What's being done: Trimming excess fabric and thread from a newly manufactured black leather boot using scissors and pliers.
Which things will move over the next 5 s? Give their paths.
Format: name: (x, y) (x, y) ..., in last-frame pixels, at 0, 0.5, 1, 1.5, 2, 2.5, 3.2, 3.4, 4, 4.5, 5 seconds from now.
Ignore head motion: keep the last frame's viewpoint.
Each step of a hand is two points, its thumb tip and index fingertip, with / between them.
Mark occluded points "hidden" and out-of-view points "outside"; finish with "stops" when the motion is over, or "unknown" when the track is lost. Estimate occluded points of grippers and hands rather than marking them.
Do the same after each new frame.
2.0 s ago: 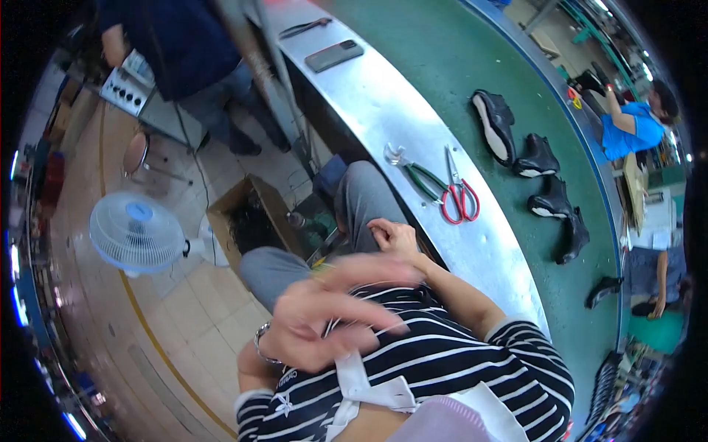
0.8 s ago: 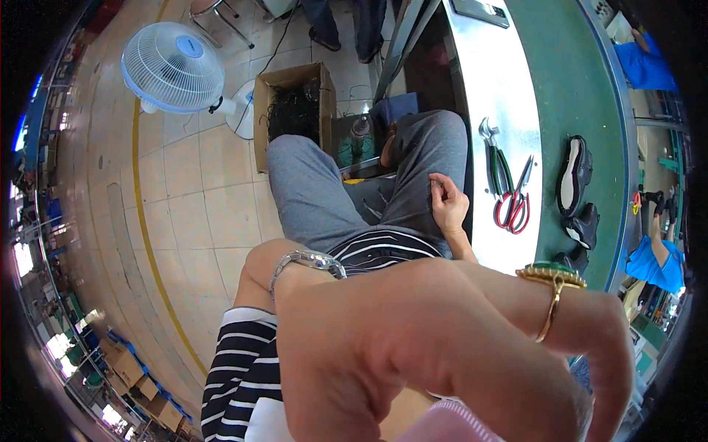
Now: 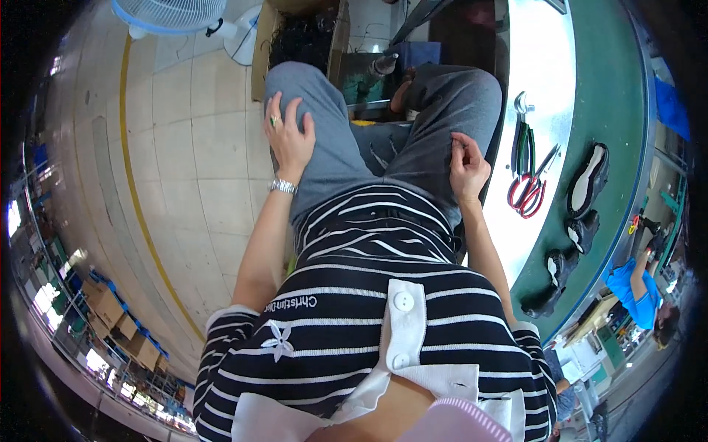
left hand: (308, 116)/(299, 99) (311, 115)/(303, 100) (311, 119)/(304, 106) (360, 196)/(361, 194) (374, 236)/(369, 226) (377, 229)/(375, 223) (376, 223)/(376, 217) (376, 221)/(375, 216) (385, 230)/(383, 221) stops
right hand: (456, 144)/(455, 138) (458, 144)/(456, 137) (446, 147)/(442, 140) (399, 196)/(393, 193) (399, 223)/(398, 219) (398, 215)/(394, 211) (387, 214)/(389, 211) (407, 188)/(405, 190) (414, 214)/(406, 212) (403, 223)/(397, 222) (402, 218)/(400, 218)

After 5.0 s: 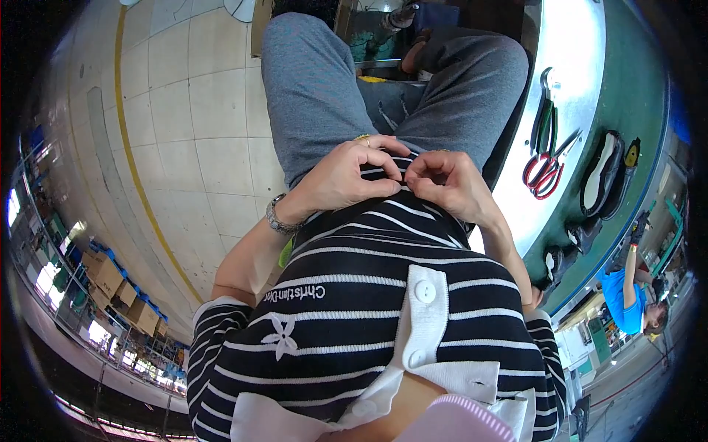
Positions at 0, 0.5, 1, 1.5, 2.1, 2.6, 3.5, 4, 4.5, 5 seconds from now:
left hand: (395, 192)/(394, 186) (393, 194)/(396, 186) (392, 195)/(395, 187) (392, 190)/(392, 184) (392, 187)/(397, 180) (393, 187)/(397, 179) (397, 185)/(399, 185) (394, 181)/(397, 179) (395, 181)/(395, 175) (405, 190)/(410, 185)
right hand: (412, 185)/(410, 185) (476, 127)/(470, 141) (414, 189)/(407, 190) (412, 185)/(405, 187) (413, 184)/(408, 183) (469, 144)/(463, 152) (411, 189)/(405, 189) (443, 173)/(433, 168) (423, 190)/(420, 173) (426, 187)/(421, 183)

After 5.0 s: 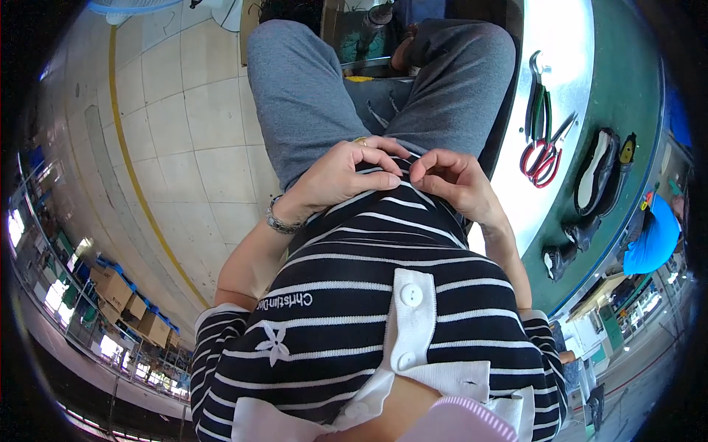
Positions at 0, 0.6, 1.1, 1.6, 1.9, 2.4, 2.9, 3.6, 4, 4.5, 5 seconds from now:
left hand: (396, 187)/(401, 182) (395, 178)/(401, 181) (397, 175)/(401, 179) (389, 171)/(395, 173) (363, 176)/(359, 167) (365, 163)/(361, 155) (359, 134)/(356, 134) (363, 149)/(359, 145) (361, 134)/(364, 139) (359, 130)/(361, 133) (330, 145)/(320, 146)
right hand: (418, 183)/(412, 180) (414, 185)/(412, 178) (420, 180)/(417, 175) (428, 158)/(420, 142) (413, 176)/(411, 162) (410, 150)/(412, 149) (413, 148)/(414, 146) (404, 149)/(401, 138) (384, 147)/(382, 139) (410, 128)/(408, 127) (420, 133)/(410, 126)

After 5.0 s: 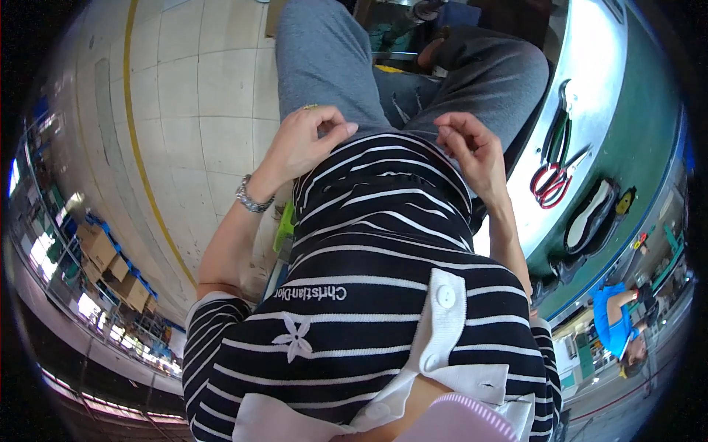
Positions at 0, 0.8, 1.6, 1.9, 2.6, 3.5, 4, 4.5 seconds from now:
left hand: (352, 129)/(341, 128) (330, 144)/(323, 146) (356, 193)/(355, 188) (352, 186)/(353, 189) (350, 174)/(348, 179) (403, 191)/(397, 181) (403, 189)/(400, 184) (401, 175)/(399, 171)
right hand: (445, 134)/(436, 125) (386, 187)/(380, 171) (388, 183)/(382, 172) (377, 192)/(371, 179) (469, 119)/(462, 104) (426, 188)/(422, 182) (419, 188)/(419, 182) (477, 144)/(472, 135)

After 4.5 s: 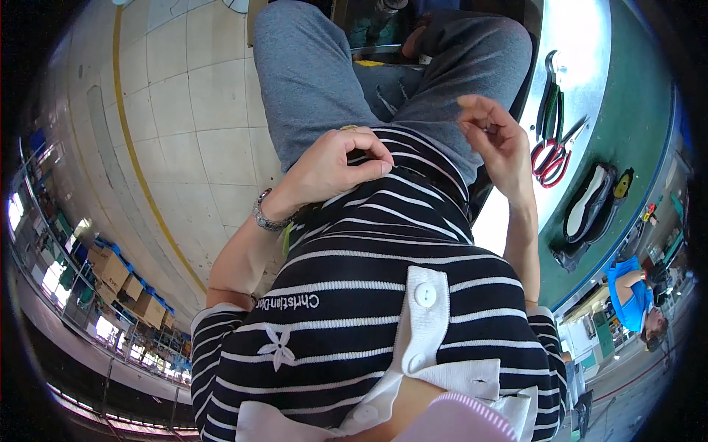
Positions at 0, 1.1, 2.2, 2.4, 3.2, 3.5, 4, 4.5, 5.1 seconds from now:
right hand: (464, 129)/(458, 120) (417, 163)/(414, 155) (420, 167)/(420, 158) (417, 174)/(419, 167) (415, 172)/(412, 164) (415, 170)/(412, 162) (437, 146)/(435, 139) (439, 134)/(435, 132) (450, 157)/(445, 151)

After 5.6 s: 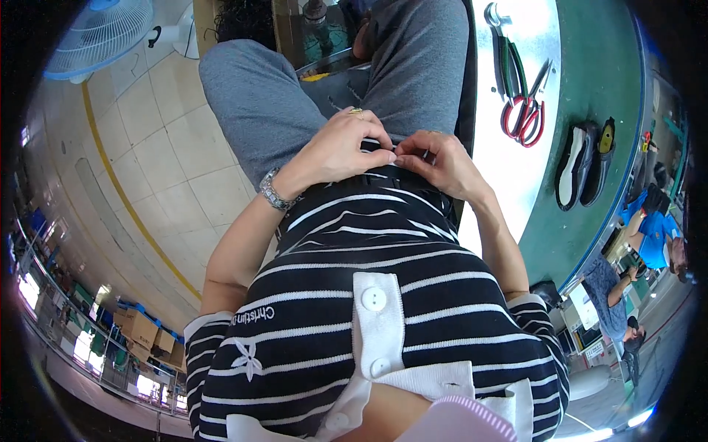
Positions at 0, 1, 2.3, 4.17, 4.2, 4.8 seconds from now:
left hand: (391, 160)/(384, 149) (334, 126)/(329, 126) (284, 112)/(276, 91) (489, 114)/outside (478, 116)/outside (449, 99)/outside
right hand: (401, 161)/(398, 152) (435, 156)/(434, 151) (386, 98)/(379, 95) unknown

